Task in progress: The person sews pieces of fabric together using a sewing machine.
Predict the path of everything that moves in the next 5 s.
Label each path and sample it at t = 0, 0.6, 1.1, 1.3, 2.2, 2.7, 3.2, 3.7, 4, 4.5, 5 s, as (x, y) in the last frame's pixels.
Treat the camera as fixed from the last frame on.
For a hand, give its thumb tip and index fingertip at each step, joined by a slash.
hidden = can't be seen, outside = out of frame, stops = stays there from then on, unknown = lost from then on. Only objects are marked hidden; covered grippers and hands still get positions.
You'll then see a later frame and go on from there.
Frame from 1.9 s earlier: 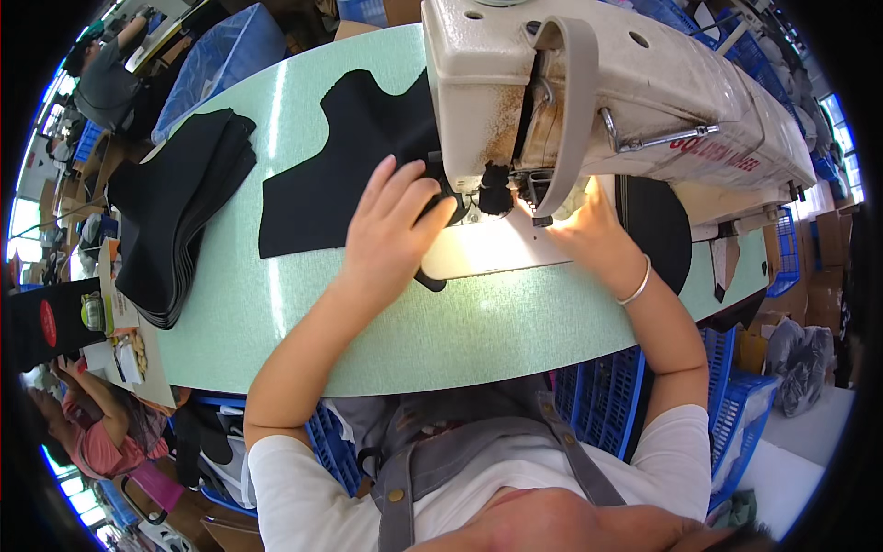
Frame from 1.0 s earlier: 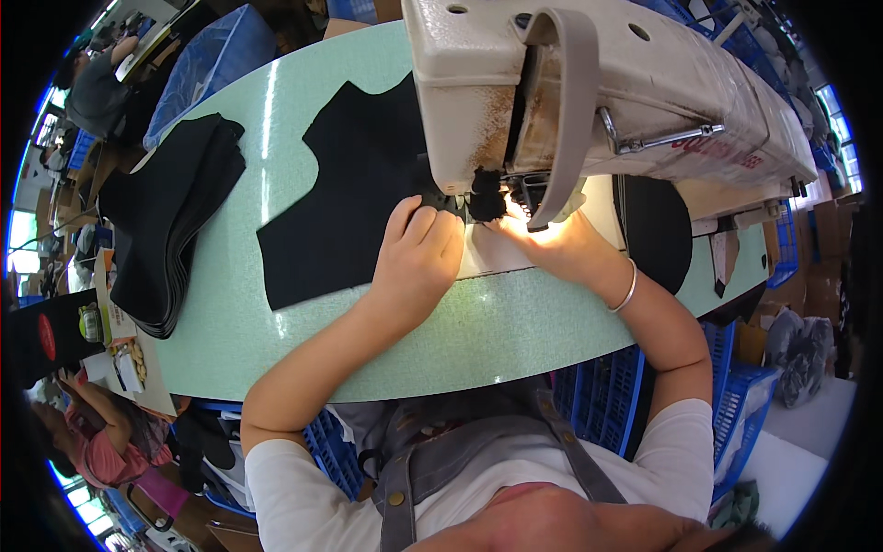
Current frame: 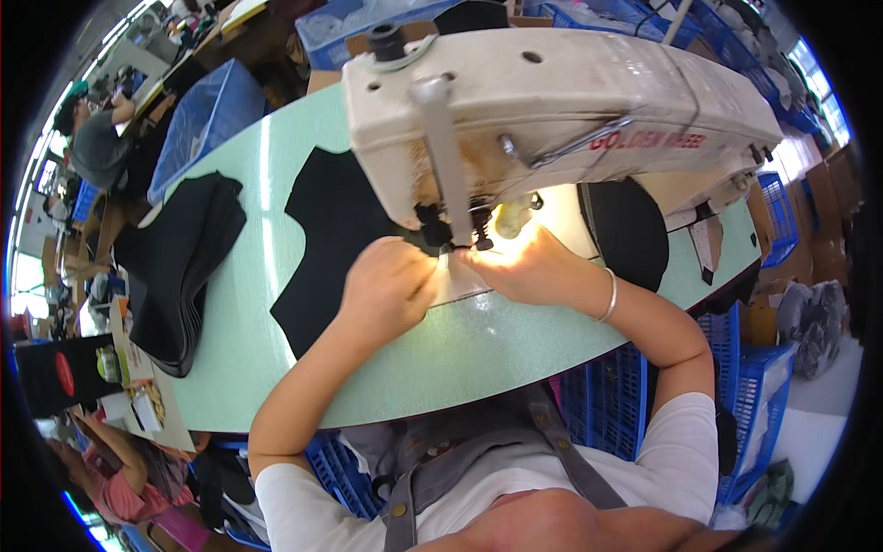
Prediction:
black fabric panel with gray lining: (345, 232) (369, 273) stops
gray sewn fabric sock: (472, 17) (472, 17) (459, 25) (434, 26) (303, 111) (309, 117) (324, 96) (185, 268) (330, 440) (290, 462) (250, 443)
black thread snips: (535, 201) hidden hidden hidden (408, 123) (397, 133) (473, 154) (550, 183) stops
left hand: (428, 276)/(427, 264) (411, 115)/(410, 109) (416, 89)/(422, 89) (402, 82)/(413, 84) (339, 106)/(379, 88) (338, 104)/(381, 84) (358, 97)/(374, 107) (221, 288)/(248, 261) (354, 421)/(383, 422) (358, 455)/(369, 409) (328, 433)/(322, 396)
right hand: (489, 264)/(477, 256) (518, 210)/(519, 191) (514, 200)/(517, 188) (520, 197)/(524, 190) (448, 106)/(443, 121) (413, 124)/(429, 128) (538, 209)/(541, 186) (517, 231)/(506, 203) (437, 338)/(403, 332) (399, 342)/(394, 338) (323, 272)/(291, 256)

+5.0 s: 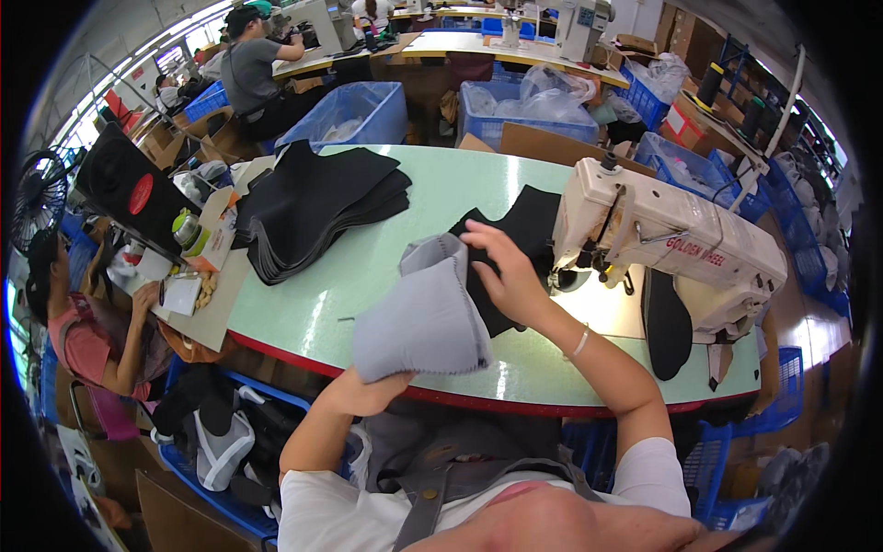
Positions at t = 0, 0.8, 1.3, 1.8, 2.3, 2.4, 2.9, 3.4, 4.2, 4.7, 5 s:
black fabric panel with gray lining: (521, 235) (521, 235) (521, 235) (521, 235) (504, 274) (507, 273) (484, 281) (487, 270) (506, 247) stops
gray sewn fabric sock: (425, 317) (403, 360) (455, 399) (541, 410) (699, 418) (735, 428) (782, 328) hidden hidden hidden hidden
left hand: (412, 382)/(428, 349) (420, 329)/(431, 298) (499, 387)/(504, 357) (522, 438)/(543, 418) (474, 354)/(493, 354) (456, 329)/(482, 319) (420, 330)/(444, 310) (394, 355)/(438, 326) (491, 309)/(505, 300) (513, 298)/(512, 296) (510, 298)/(519, 292)
right hand: (476, 267)/(466, 243) (434, 466)/(431, 459) (517, 428)/(527, 405) (605, 375)/(612, 379) (770, 389)/(767, 414) (806, 414)/(796, 439) (787, 365)/(792, 362) (623, 328)/(618, 318) (599, 301)/(597, 294) (587, 300)/(559, 301) (581, 302)/(567, 301)

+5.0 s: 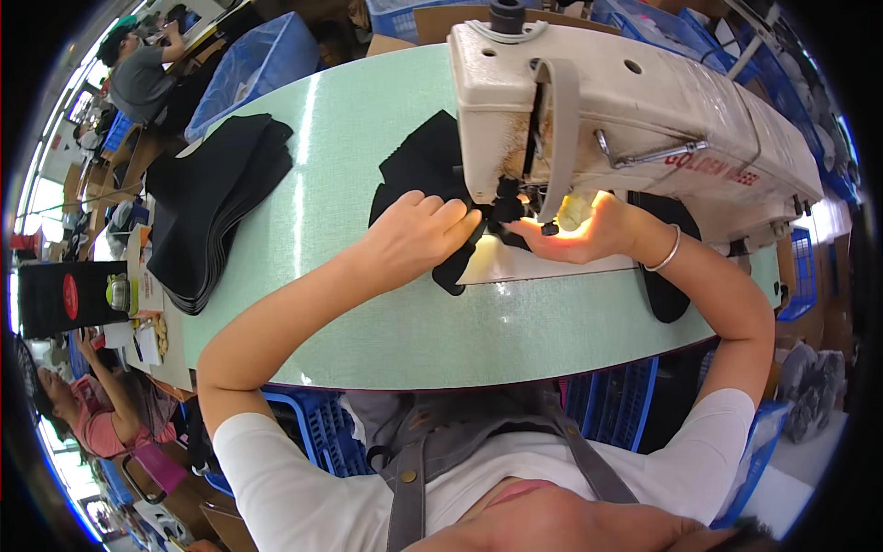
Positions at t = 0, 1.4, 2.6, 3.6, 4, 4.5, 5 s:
black fabric panel with gray lining: (428, 172) (439, 189) (435, 175) (440, 183) (442, 179) (441, 176) (440, 169)
left hand: (447, 239)/(457, 229) (468, 271)/(487, 247) (457, 252)/(479, 231) (452, 268)/(485, 239) (463, 266)/(488, 240) stops
right hand: (549, 224)/(528, 226) (529, 252)/(515, 236) (591, 225)/(581, 213) (537, 251)/(512, 234) (532, 247)/(514, 225) (525, 251)/(511, 235) (523, 251)/(511, 227)

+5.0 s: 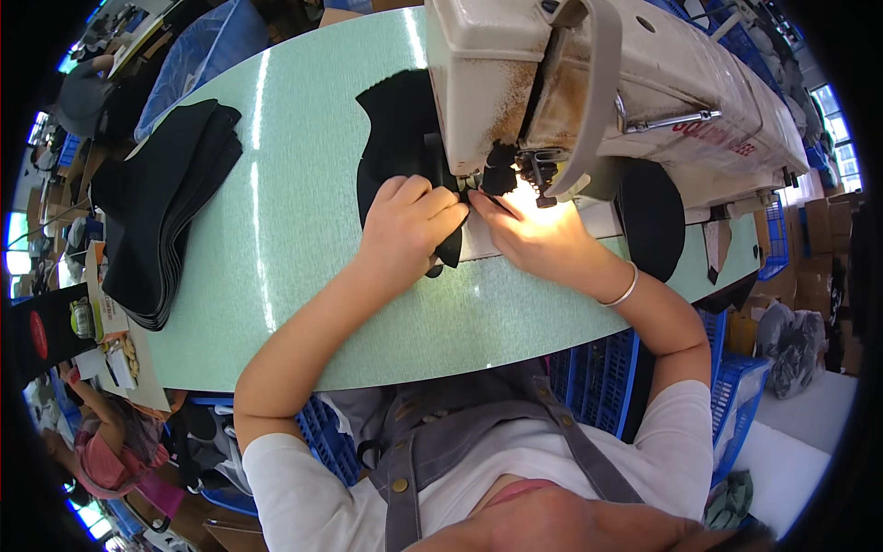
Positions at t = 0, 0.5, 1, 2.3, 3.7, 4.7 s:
black fabric panel with gray lining: (403, 141) (405, 141) (410, 149) (405, 123) (417, 147) (413, 121)
left hand: (431, 244)/(461, 212) (440, 241)/(459, 220) (435, 261)/(456, 237) (441, 223)/(456, 207) (446, 218)/(459, 206) (425, 199)/(442, 184)
right hand: (499, 223)/(485, 198) (504, 227)/(492, 200) (514, 239)/(499, 216) (504, 235)/(492, 204) (513, 230)/(495, 207) (502, 224)/(475, 202)

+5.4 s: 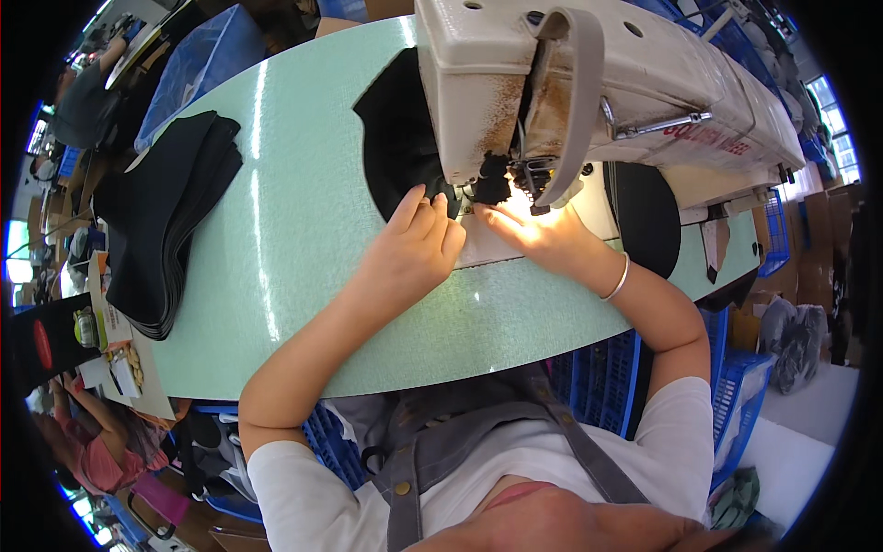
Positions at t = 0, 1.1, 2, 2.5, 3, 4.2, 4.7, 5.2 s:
black fabric panel with gray lining: (400, 135) (400, 150) (419, 155) (415, 147) (412, 137) (412, 129) stops
black fabric panel with gray lining: hidden hidden hidden hidden hidden (169, 194) (224, 253) (375, 328)
left hand: (435, 238)/(440, 230) (394, 227)/(424, 210) (445, 243)/(459, 226) (439, 232)/(454, 218) (433, 226)/(449, 210) (186, 199)/(162, 196) (306, 276)/(290, 268) (454, 304)/(445, 235)
right hand: (503, 221)/(483, 210) (525, 202)/(519, 189) (502, 232)/(485, 212) (507, 234)/(488, 217) (504, 220)/(484, 204) (603, 172)/(613, 156) (619, 155)/(635, 146) (617, 158)/(631, 165)

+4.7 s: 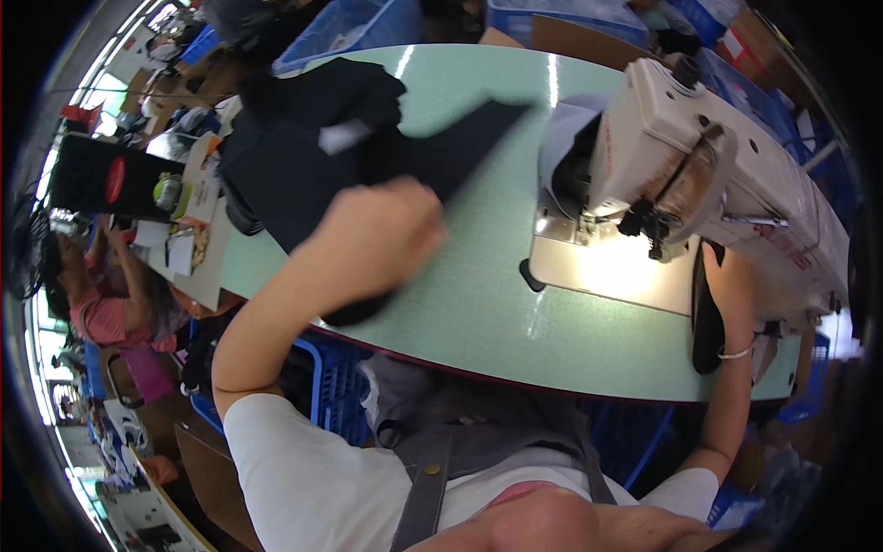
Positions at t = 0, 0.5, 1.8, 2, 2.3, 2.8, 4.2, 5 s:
black fabric panel with gray lining: (362, 186) (457, 313) (457, 336) (455, 344) (455, 323) (443, 323) (485, 344) (489, 344)
black sole-shaped fabric piece: (706, 315) (707, 319) (681, 283) (653, 285) (653, 285) (653, 285) (676, 286) (678, 281)
left hand: (428, 239)/(416, 227) (532, 321)/(549, 258) (535, 299)/(556, 256) (523, 292)/(534, 263) (402, 284)/(387, 259) (372, 258)/(379, 255) (548, 304)/(567, 251) (549, 303)/(569, 249)
right hand: (707, 246)/(722, 243) (705, 247)/(713, 259) (625, 288)/(606, 258) (560, 310)/(539, 276) (562, 309)/(539, 272) (564, 309)/(539, 271) (599, 284)/(589, 253) (596, 282)/(591, 253)

